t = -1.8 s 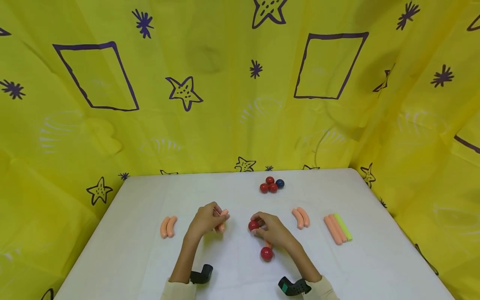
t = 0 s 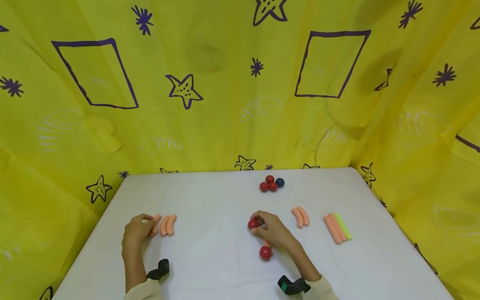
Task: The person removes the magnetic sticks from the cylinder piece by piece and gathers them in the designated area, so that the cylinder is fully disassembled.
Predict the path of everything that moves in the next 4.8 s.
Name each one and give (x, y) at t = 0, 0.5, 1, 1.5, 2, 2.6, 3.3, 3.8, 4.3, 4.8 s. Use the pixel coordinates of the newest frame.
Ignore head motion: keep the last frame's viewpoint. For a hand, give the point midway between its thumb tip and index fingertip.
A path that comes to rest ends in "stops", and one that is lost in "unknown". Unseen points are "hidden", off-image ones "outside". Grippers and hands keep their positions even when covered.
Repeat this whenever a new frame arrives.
red magnetic ball: (253, 225) (253, 225) (253, 225) (253, 225) (253, 225) (254, 225) (245, 229) stops
curved peach magnetic stick: (266, 242) (266, 242) (266, 242) (266, 242) (266, 242) (266, 237) (260, 232) stops
red magnetic ball: (265, 253) (265, 253) (265, 253) (265, 253) (265, 253) (265, 253) (271, 246) stops
left hand: (157, 220) (159, 221) (157, 221) (157, 222) (165, 206) (225, 213) (251, 232) stops

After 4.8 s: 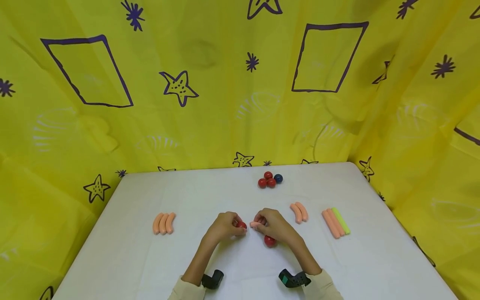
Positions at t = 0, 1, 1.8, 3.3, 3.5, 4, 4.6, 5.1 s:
red magnetic ball: (241, 226) (244, 202) (252, 187) stops
left hand: (247, 230) (251, 203) (254, 189) (251, 191) (251, 195) (251, 206) (253, 221) (253, 224)

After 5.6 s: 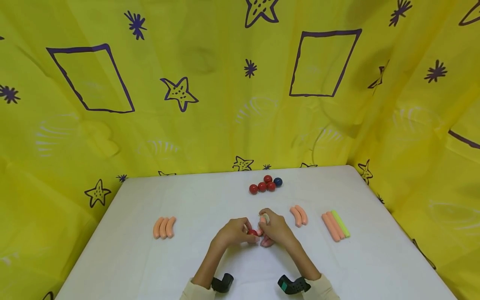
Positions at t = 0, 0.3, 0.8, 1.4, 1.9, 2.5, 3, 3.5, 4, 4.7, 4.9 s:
red magnetic ball: (252, 234) (244, 229) (243, 227) (242, 227) (241, 225) (241, 225) (238, 222) (237, 215) (241, 199) (243, 188) (246, 185)
left hand: (257, 237) (252, 232) (250, 231) (250, 230) (249, 229) (248, 228) (245, 223) (243, 216) (247, 200) (247, 187) (248, 185)
right hand: (263, 220) (263, 225) (256, 234) (256, 232) (253, 227) (254, 227) (257, 226) stops

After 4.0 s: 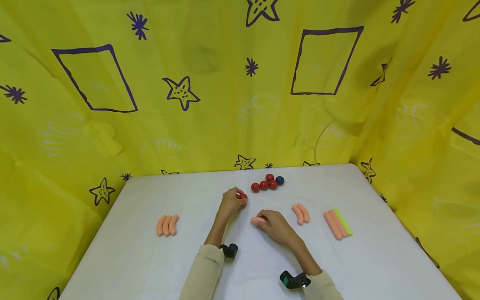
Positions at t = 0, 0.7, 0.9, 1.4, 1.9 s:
red magnetic ball: (243, 197) (245, 186) (248, 184) stops
left hand: (249, 198) (249, 186) (250, 184) (249, 185) (241, 192)

